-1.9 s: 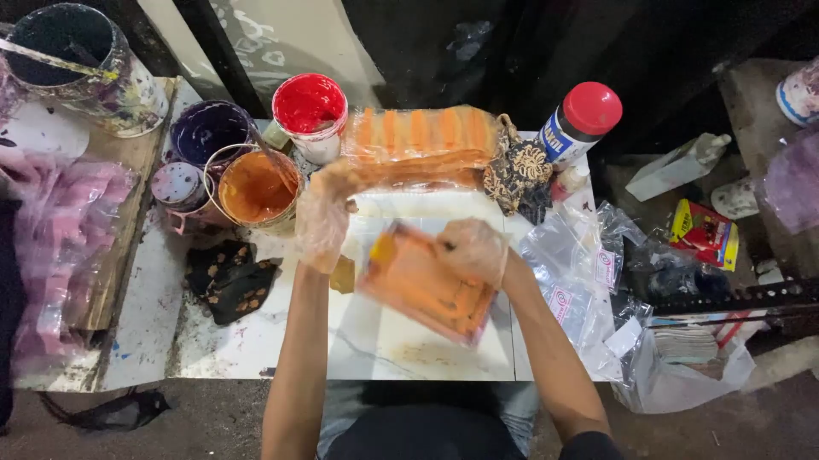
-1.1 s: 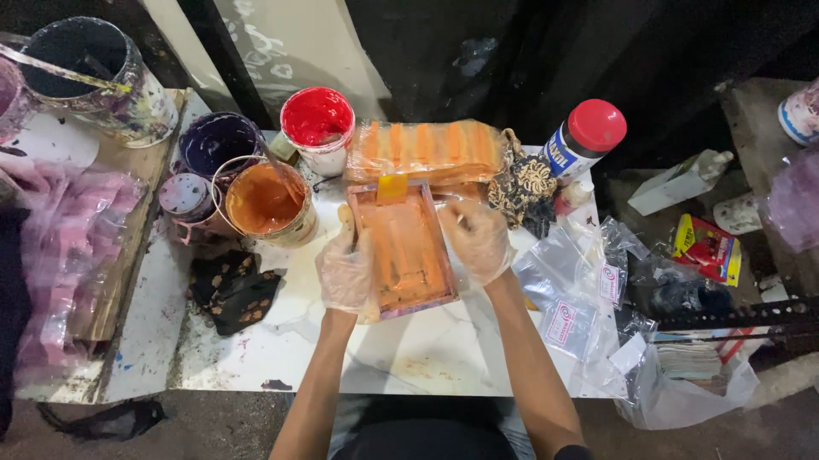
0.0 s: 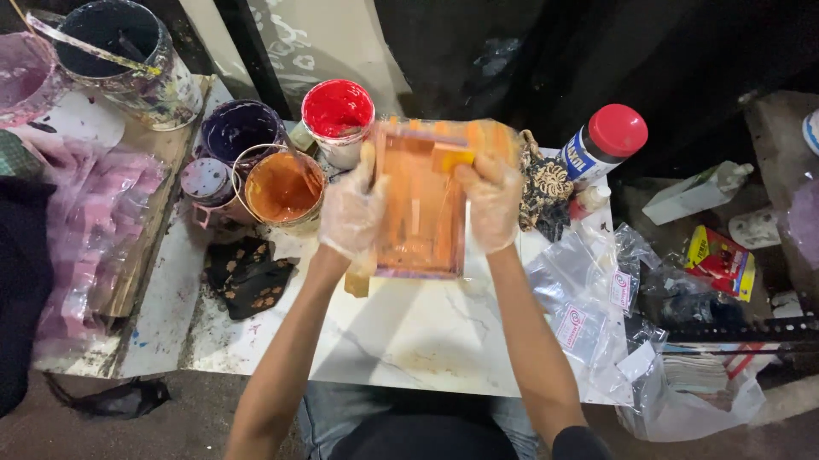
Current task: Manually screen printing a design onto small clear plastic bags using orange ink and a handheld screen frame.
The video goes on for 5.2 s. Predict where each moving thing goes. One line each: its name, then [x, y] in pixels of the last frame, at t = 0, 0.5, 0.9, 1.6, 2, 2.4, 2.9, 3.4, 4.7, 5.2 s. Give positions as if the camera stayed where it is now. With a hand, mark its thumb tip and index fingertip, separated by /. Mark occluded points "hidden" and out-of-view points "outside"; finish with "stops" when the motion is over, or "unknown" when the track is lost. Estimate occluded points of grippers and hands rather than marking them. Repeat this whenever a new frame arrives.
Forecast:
small wooden screen frame with orange ink: [420, 207] [385, 259] [375, 245] stops
small yellow squeegee: [452, 160] [405, 216] [396, 203] [390, 203] [387, 206] [382, 203] [368, 267] [368, 231] [362, 211] [384, 262]
left hand: [385, 178]/[373, 148] [353, 239]/[349, 238] [348, 233]/[336, 205] [348, 228]/[342, 210] [344, 233]/[339, 218] [347, 232]/[344, 236] [345, 228]/[345, 235] [344, 233]/[344, 228] [345, 226]/[342, 231] [344, 226]/[343, 224]
right hand: [461, 171]/[467, 164] [412, 226]/[419, 235] [400, 208]/[408, 218] [392, 208]/[396, 214] [392, 210]/[394, 208] [380, 211]/[383, 209] [376, 274]/[377, 277] [370, 232]/[375, 235] [366, 212]/[371, 214] [393, 257]/[392, 260]

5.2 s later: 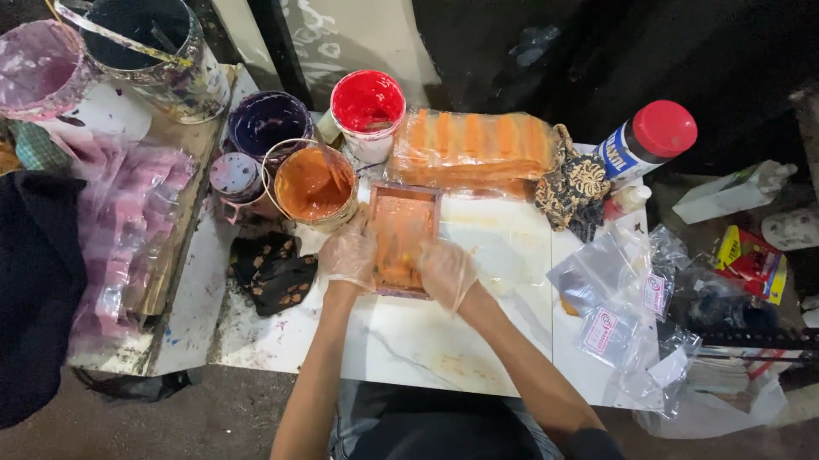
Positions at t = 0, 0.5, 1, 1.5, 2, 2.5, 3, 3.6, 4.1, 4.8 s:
small yellow squeegee: [412, 261] [394, 256] [392, 206] [410, 258] [392, 262] [392, 208] [406, 255] [394, 271] [399, 209] [408, 212]
right hand: [421, 256]/[420, 259] [403, 266]/[405, 271] [383, 202]/[398, 204] [418, 262]/[418, 268] [400, 270]/[400, 273] [393, 215]/[399, 214] [411, 255]/[414, 259] [406, 275]/[403, 281] [404, 211]/[404, 215] [417, 206]/[425, 210]

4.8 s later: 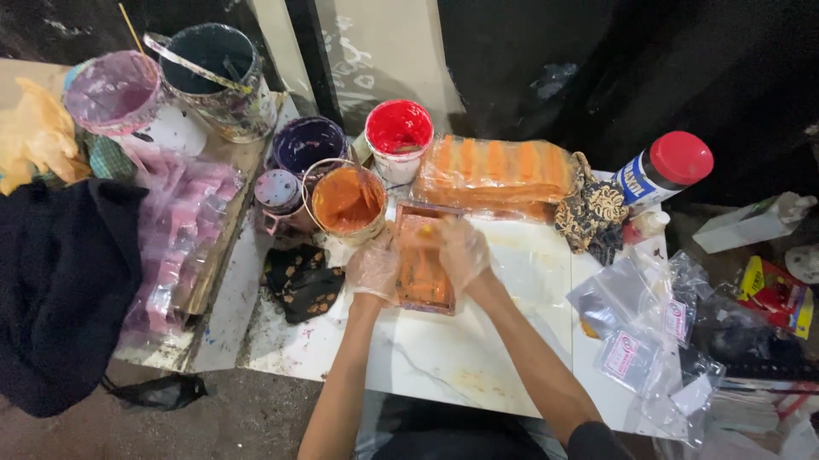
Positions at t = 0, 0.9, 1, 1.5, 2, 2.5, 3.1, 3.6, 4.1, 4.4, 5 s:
small wooden screen frame with orange ink: [426, 258] [424, 261] [423, 259] [432, 269] [477, 214] [500, 235] [452, 266] [478, 251] [451, 262] stops
small yellow squeegee: [429, 231] [427, 211] [427, 211] [428, 213] [483, 151] [513, 181] [458, 217] [490, 203] [456, 214] stops
left hand: [397, 240]/[395, 240] [402, 248]/[396, 246] [395, 255]/[392, 248] [398, 252]/[391, 252] [437, 199]/[428, 208] [425, 209]/[426, 206] [419, 249]/[393, 249] [416, 251]/[398, 243] [419, 248]/[397, 244] [420, 248]/[395, 246] [406, 254]/[395, 253]
right hand: [438, 226]/[444, 230] [491, 227]/[488, 205] [489, 230]/[491, 205] [494, 232]/[495, 203] [509, 234]/[522, 216] [534, 261]/[534, 260] [484, 283]/[485, 279] [510, 277]/[508, 282] [482, 283]/[484, 276] [481, 280]/[484, 276] [476, 280]/[485, 281]

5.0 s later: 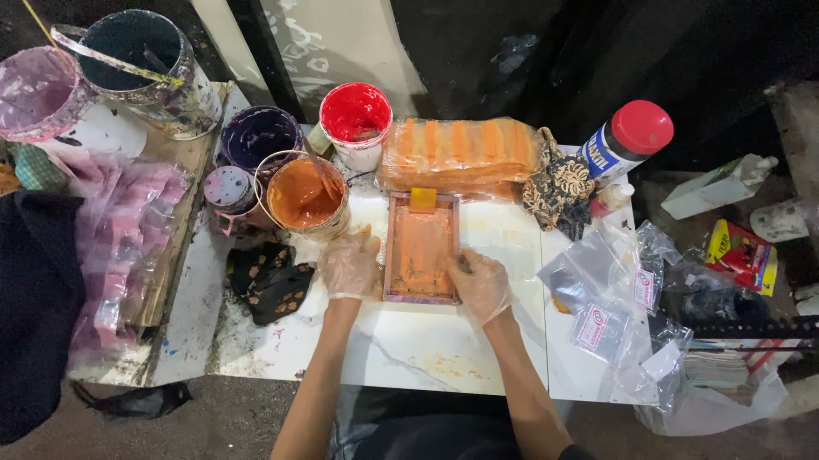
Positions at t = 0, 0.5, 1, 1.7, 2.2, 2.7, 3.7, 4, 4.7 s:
small yellow squeegee: [422, 199] [424, 199] [434, 208] [427, 221] [422, 275] [430, 217] [416, 254] [421, 265] [415, 274]
left hand: [378, 241]/[367, 240] [388, 230]/[382, 237] [387, 229]/[387, 234] [389, 247]/[389, 250] [391, 245]/[393, 249] [385, 248]/[388, 251] [387, 244]/[389, 250] [385, 241]/[386, 245] [393, 245]/[393, 244]
right hand: [447, 263]/[457, 263] [434, 198]/[429, 192] [431, 214]/[435, 219] [422, 219]/[425, 226] [435, 276]/[435, 284] [429, 223]/[435, 225] [425, 255]/[423, 260] [429, 259]/[430, 260] [415, 267]/[423, 275]

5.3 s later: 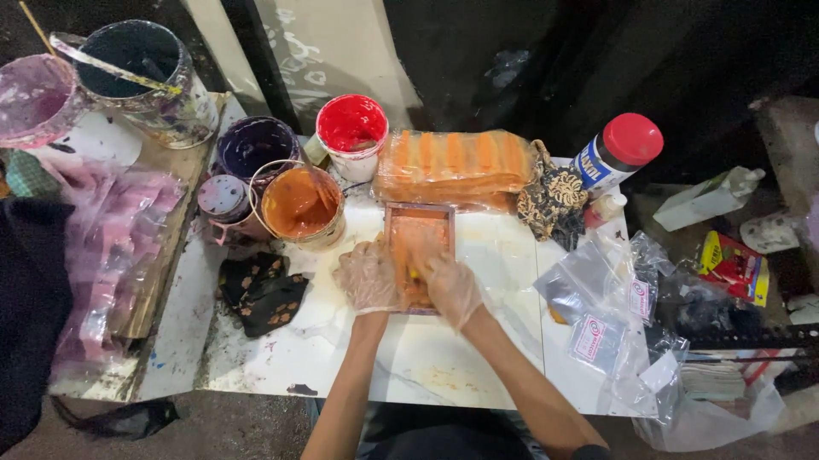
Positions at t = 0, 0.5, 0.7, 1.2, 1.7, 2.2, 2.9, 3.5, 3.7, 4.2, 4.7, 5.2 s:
small yellow squeegee: [415, 271] [427, 233] [423, 248] [410, 266] [411, 285] [425, 233] [414, 222] [416, 249] [413, 267] [414, 278] [427, 214] [430, 215]
left hand: [379, 253]/[380, 257] [378, 255]/[379, 260] [380, 257]/[380, 259] [376, 260]/[378, 259] [384, 259]/[387, 254] [381, 258]/[380, 254] [386, 253]/[382, 251] [385, 256]/[383, 250] [384, 252]/[383, 246] [386, 246]/[375, 246] [385, 240]/[373, 247] [363, 254]/[366, 241]
right hand: [424, 273]/[424, 281] [425, 235]/[431, 236] [426, 246]/[421, 243] [405, 265]/[413, 267] [420, 286]/[416, 289] [426, 239]/[429, 239] [412, 229]/[414, 228] [416, 246]/[417, 255] [422, 267]/[421, 273] [419, 284]/[423, 283] [430, 208]/[430, 206] [457, 236]/[457, 228]

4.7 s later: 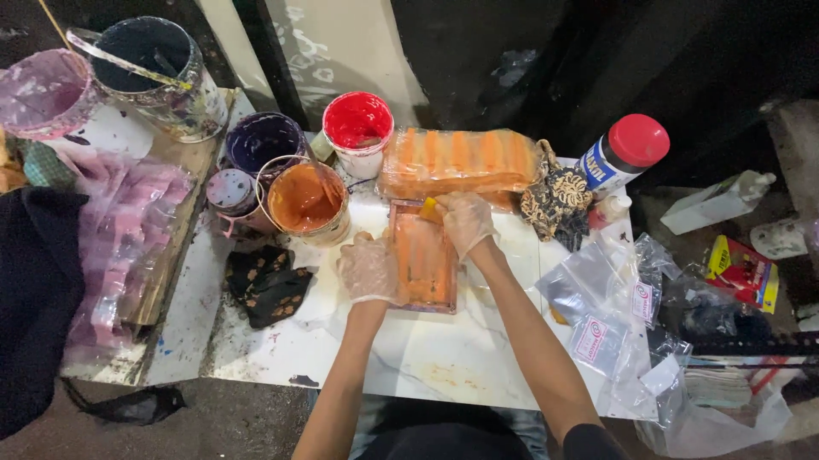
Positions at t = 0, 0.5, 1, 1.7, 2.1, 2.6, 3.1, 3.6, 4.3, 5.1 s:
small wooden screen frame with orange ink: [422, 256] [423, 256] [420, 255] [462, 248] [500, 253] [448, 260] stops
small yellow squeegee: [431, 211] [434, 212] [434, 212] [479, 203] [522, 208] [458, 215] [459, 214] [458, 214] [460, 215] [440, 278]
left hand: [389, 235]/[376, 242] [366, 249]/[370, 236] [382, 250]/[366, 243] [372, 275]/[374, 254] [388, 251]/[373, 249] [384, 255]/[372, 253] [390, 252]/[380, 252] [379, 254]/[368, 255] [421, 257]/[419, 250] [419, 259]/[419, 249]
right hand: [434, 206]/[434, 204] [460, 233]/[461, 225] [446, 283]/[452, 266] [473, 319]/[487, 287] [533, 282]/[530, 286] [480, 276]/[485, 270] [479, 277]/[483, 271] [477, 278]/[482, 274] [476, 201]/[466, 202] [455, 274]/[453, 282]

